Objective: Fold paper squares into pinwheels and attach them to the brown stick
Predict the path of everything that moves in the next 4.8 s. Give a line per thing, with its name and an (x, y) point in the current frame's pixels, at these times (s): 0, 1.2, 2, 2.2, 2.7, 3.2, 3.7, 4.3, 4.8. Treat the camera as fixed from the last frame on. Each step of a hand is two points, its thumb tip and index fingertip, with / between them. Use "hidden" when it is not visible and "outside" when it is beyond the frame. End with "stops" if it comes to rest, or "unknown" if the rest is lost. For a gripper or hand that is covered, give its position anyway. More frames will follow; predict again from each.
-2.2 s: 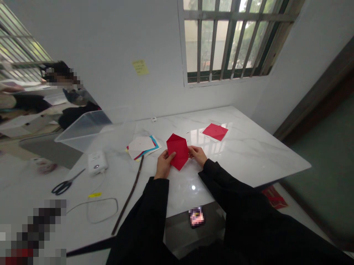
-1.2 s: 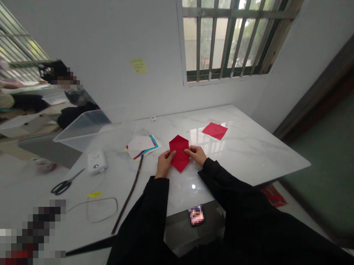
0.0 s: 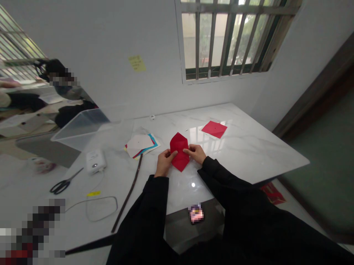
red paper square: (179, 152) (182, 153) (180, 154) (181, 155) (181, 156) (183, 152) (186, 148) (183, 152) (182, 153)
right hand: (183, 150)/(187, 153) (182, 152)/(182, 154) (181, 155)/(182, 155) (180, 155)/(182, 156) (180, 156)/(182, 157) (183, 151)/(183, 153) (186, 146)/(185, 148) (183, 151)/(182, 153) (182, 152)/(182, 154)

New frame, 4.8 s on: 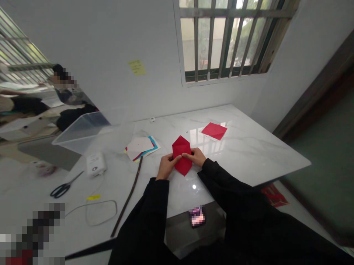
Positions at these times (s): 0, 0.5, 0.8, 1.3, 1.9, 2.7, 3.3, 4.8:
red paper square: (182, 155) (182, 156) (181, 156) (178, 154) (173, 153) (180, 160) (178, 158) (185, 150)
left hand: (182, 157)/(182, 155) (182, 157)/(181, 154) (182, 157)/(182, 154) (178, 154)/(178, 152) (171, 151)/(172, 150) (181, 158)/(181, 157) (178, 156)/(178, 155) (174, 152)/(176, 148)
right hand: (182, 154)/(183, 156) (183, 153)/(182, 154) (183, 153)/(183, 155) (183, 151)/(184, 158) (181, 155)/(188, 162) (187, 147)/(189, 154) (184, 150)/(186, 157) (185, 149)/(185, 150)

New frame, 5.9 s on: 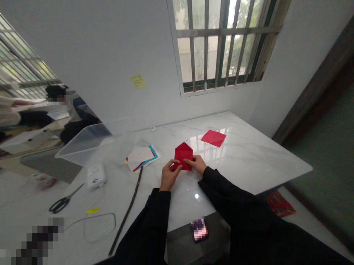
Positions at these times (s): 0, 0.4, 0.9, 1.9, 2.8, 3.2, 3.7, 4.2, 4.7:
red paper square: (184, 157) (182, 158) (182, 158) (181, 157) (185, 154) (182, 158) (174, 156) (178, 157) (182, 159)
left hand: (182, 166)/(179, 163) (183, 165)/(172, 152) (182, 165)/(179, 158) (181, 164)/(179, 160) (177, 161)/(178, 164) (182, 164)/(181, 161) (175, 161)/(175, 160) (178, 162)/(178, 160) (182, 165)/(182, 162)
right hand: (184, 160)/(183, 160) (183, 161)/(182, 160) (184, 159)/(182, 159) (182, 164)/(182, 164) (185, 159)/(184, 160) (183, 164)/(182, 165) (181, 165)/(182, 170) (182, 162)/(182, 165) (184, 160)/(183, 160)

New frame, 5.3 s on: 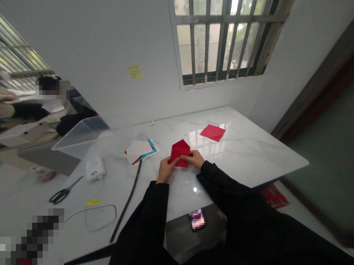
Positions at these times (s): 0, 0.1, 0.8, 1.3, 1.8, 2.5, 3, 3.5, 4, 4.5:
right hand: (181, 156)/(181, 156) (181, 157)/(181, 156) (182, 154)/(182, 154) (183, 152)/(183, 152) (183, 153)/(183, 153) (182, 155)/(182, 153) (181, 157)/(183, 158) (186, 149)/(183, 155) (181, 155)/(181, 158) (182, 156)/(180, 155)

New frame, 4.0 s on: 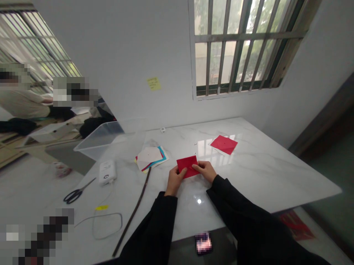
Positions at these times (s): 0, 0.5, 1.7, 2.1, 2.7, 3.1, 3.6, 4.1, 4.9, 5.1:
left hand: (188, 168)/(187, 166) (190, 168)/(189, 165) (190, 168)/(189, 165) (190, 169)/(189, 165) (191, 169)/(190, 165) (190, 168)/(190, 166) (191, 168)/(190, 166) (192, 169)/(191, 167) (182, 163)/(182, 163) (182, 163)/(182, 163)

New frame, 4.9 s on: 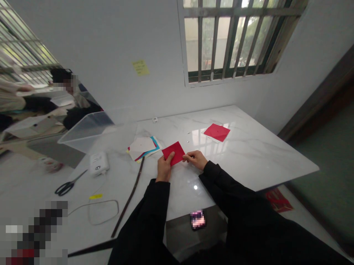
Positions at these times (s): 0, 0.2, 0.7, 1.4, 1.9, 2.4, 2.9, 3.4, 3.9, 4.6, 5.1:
red paper square: (174, 154) (174, 154) (172, 152) (176, 154) (177, 154) (179, 155) (181, 157) stops
small metal pin: (188, 142) (188, 142) (188, 142) (188, 141) (192, 144) (188, 148) (183, 155) (182, 155) (182, 155) (183, 155) hidden
left hand: (174, 152)/(174, 152) (174, 152)/(174, 152) (171, 150)/(171, 150) (176, 152)/(176, 152) (177, 153)/(177, 152) (181, 155)/(179, 153) (182, 156)/(181, 154) stops
right hand: (182, 156)/(183, 161) (182, 157)/(183, 161) (192, 147)/(192, 145) (190, 141)/(189, 141) (193, 144)/(194, 145) (189, 150)/(189, 150) (184, 157)/(183, 156) (183, 157)/(183, 156) (183, 156)/(183, 156) (184, 156)/(184, 156) (184, 156)/(187, 148)

